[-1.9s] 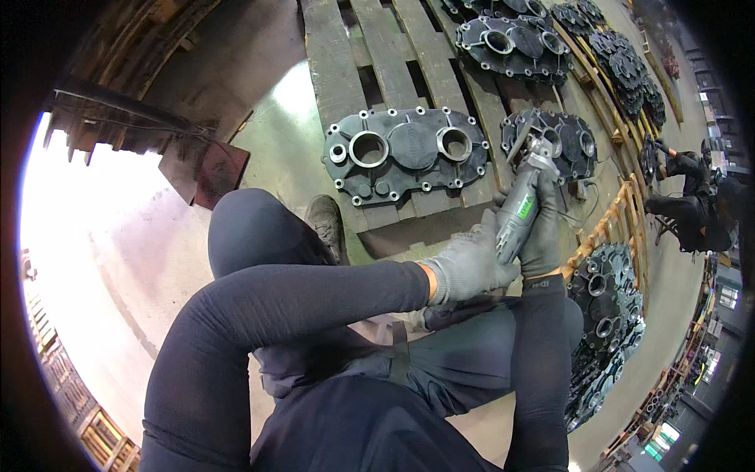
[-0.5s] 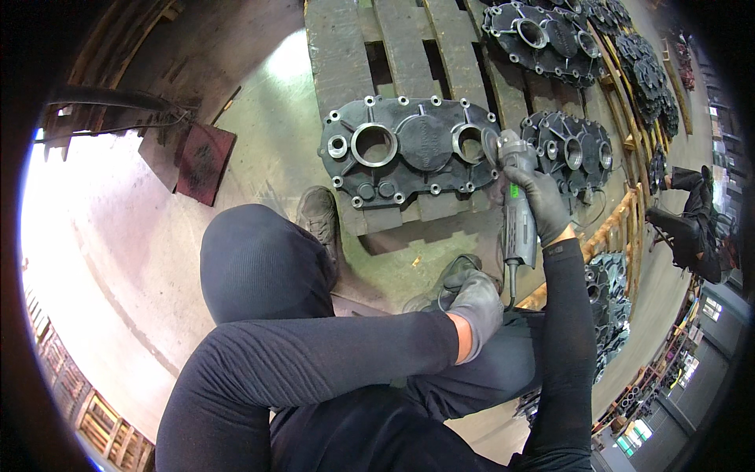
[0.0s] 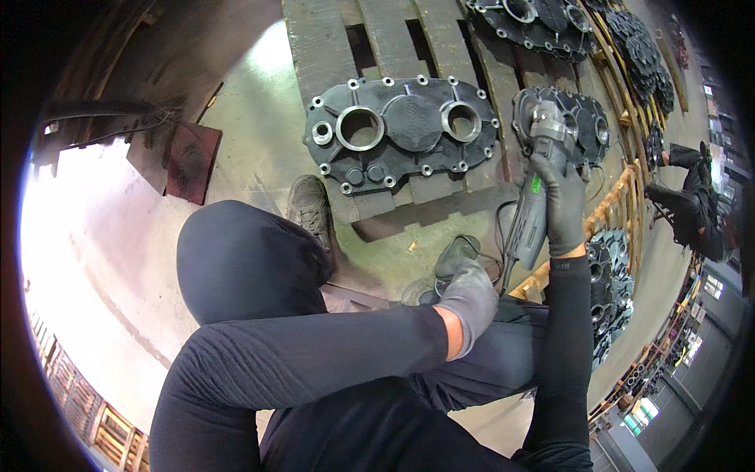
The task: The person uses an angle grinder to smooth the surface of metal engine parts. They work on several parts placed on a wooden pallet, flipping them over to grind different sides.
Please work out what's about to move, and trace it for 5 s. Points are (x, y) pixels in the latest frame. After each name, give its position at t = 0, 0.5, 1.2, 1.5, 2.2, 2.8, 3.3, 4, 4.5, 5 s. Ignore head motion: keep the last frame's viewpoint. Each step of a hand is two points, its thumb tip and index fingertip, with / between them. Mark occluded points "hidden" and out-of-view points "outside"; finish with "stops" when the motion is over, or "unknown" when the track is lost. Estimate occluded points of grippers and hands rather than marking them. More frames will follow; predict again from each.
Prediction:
gray angle grinder: (539, 179) (514, 215) (515, 207) (510, 200) (511, 203) (515, 203) (517, 205) (522, 160) stops
left hand: (460, 312)/(459, 302) (450, 307)/(446, 298) (444, 307)/(443, 294) (445, 306)/(443, 296) (446, 301)/(443, 291) (442, 306)/(442, 296) (443, 304)/(440, 295) (446, 292)/(444, 284) stops
right hand: (536, 158)/(537, 156) (501, 217)/(519, 204) (503, 208)/(523, 197) (500, 202)/(519, 190) (500, 203)/(518, 187) (502, 204)/(519, 192) (503, 205)/(520, 194) (515, 165)/(540, 142) stops

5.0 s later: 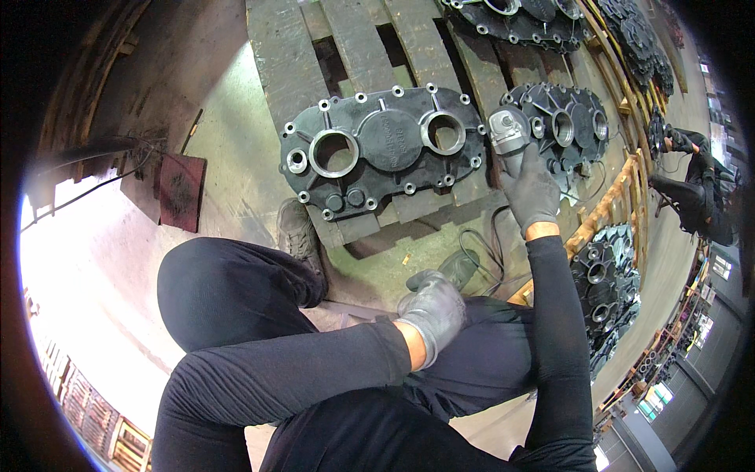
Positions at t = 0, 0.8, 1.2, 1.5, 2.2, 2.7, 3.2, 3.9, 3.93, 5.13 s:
gray angle grinder: (513, 168) (520, 190) (493, 225) (465, 250) (452, 245) (448, 242) (455, 251) (477, 247) (480, 246) (482, 235)
left hand: (435, 310)/(435, 298) (429, 314)/(426, 304) (389, 296)/(385, 292) (396, 332)/(397, 320) (402, 331)/(402, 319) (404, 326)/(403, 315) (407, 325)/(406, 315) stops
right hand: (504, 172)/(530, 145) (503, 193)/(530, 165) (477, 233)/(495, 204) (449, 262)/(465, 226) (443, 257)/(456, 217) (440, 255)/(453, 222) (445, 262)/(457, 231) (464, 258)/(479, 227) (466, 256)/(482, 225) (469, 244)/(485, 216)

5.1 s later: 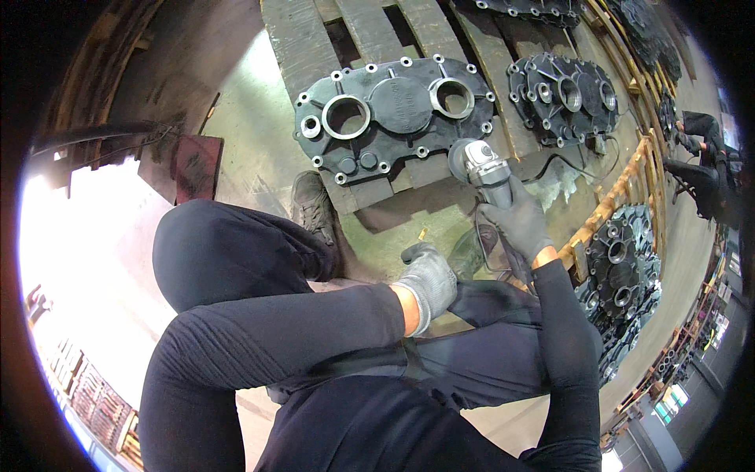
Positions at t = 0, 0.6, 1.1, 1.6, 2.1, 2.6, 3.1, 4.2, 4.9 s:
gray angle grinder: (498, 201) (446, 223) (432, 215) (435, 219) (435, 217) (435, 217) (434, 220) (390, 229) (384, 226)
left hand: (425, 296)/(424, 288) (424, 311)/(424, 302) (428, 313)/(430, 301) (421, 308)/(432, 292) (421, 308)/(429, 293) (424, 308)/(429, 292) (424, 307)/(430, 292) (410, 312)/(412, 301) (412, 314)/(413, 302)
right hand: (485, 208)/(500, 183) (431, 236)/(445, 201) (423, 229)/(432, 191) (426, 231)/(435, 193) (426, 233)/(437, 196) (430, 232)/(438, 195) (426, 236)/(437, 197) (380, 249)/(386, 200) (372, 246)/(381, 202)

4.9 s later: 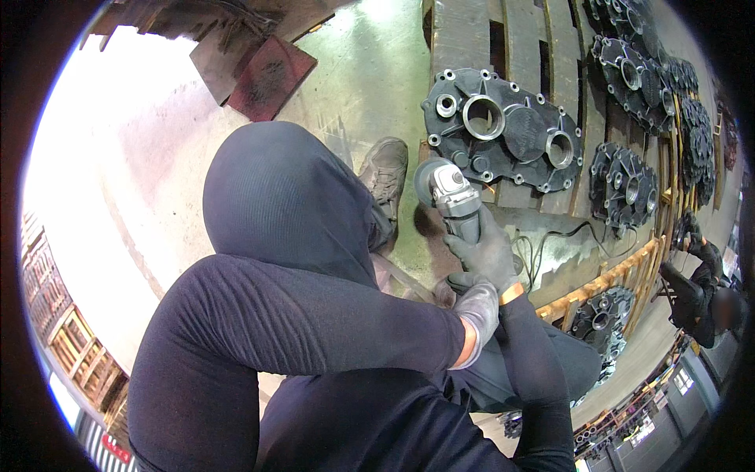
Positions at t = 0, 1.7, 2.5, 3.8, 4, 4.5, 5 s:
gray angle grinder: (466, 228) (453, 211) (639, 289) (631, 284) (630, 286) (628, 292) (631, 292)
dark cast metal gearbox cover: (510, 133) (510, 133) (510, 133) (472, 146) (468, 152) (454, 145) (517, 156)
left hand: (457, 315)/(458, 303) (449, 311)/(452, 299) (480, 231)/(486, 220) (487, 186)/(502, 186) (474, 178)/(491, 162) (427, 90)/(428, 74) (576, 139)/(591, 132)
right hand: (449, 242)/(469, 204) (441, 222)/(462, 184) (658, 278)/(646, 262) (648, 279)/(631, 266) stops

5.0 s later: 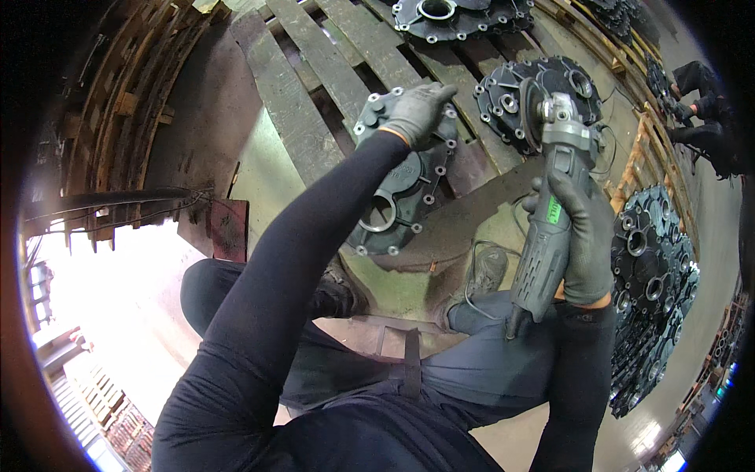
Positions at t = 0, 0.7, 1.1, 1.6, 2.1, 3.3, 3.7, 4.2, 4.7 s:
gray angle grinder: (554, 203) (550, 207) (536, 221) (527, 224) (512, 232) (497, 231) (499, 233) (499, 233) (507, 233)
dark cast metal gearbox cover: (400, 171) (400, 162) (385, 162) (381, 172) stops
left hand: (434, 111)/(441, 92) (392, 206)/(381, 202) (345, 197)/(344, 198) (403, 215)/(383, 208) (426, 314)/(421, 310) (425, 308)/(421, 304) (425, 310)/(420, 309) (425, 305)/(419, 303) (430, 307)/(428, 303)
right hand: (557, 174)/(544, 178) (548, 180)/(548, 180) (525, 201)/(533, 195) (513, 212)/(526, 204) (495, 233)/(512, 218) (480, 238)/(500, 220) (482, 240)/(500, 218) stops

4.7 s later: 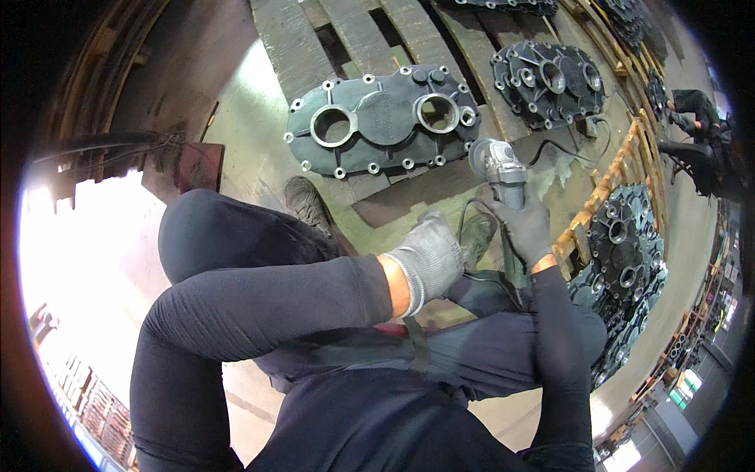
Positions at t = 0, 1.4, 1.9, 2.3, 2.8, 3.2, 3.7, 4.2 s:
gray angle grinder: (511, 203) (476, 216) (471, 216) (467, 223) (446, 218) (444, 217) (437, 224) (417, 215)
left hand: (434, 270)/(430, 266) (431, 279)/(426, 274) (434, 279)/(430, 271) (432, 275)/(426, 272) (429, 276)/(425, 271) (429, 275)/(426, 268) (435, 281)/(432, 273) (429, 299)/(425, 290)
right hand: (492, 205)/(508, 191) (462, 224)/(478, 199) (457, 225)/(472, 199) (452, 233)/(465, 209) (433, 226)/(446, 206) (427, 227)/(442, 202) (423, 239)/(435, 210) (406, 231)/(421, 199)

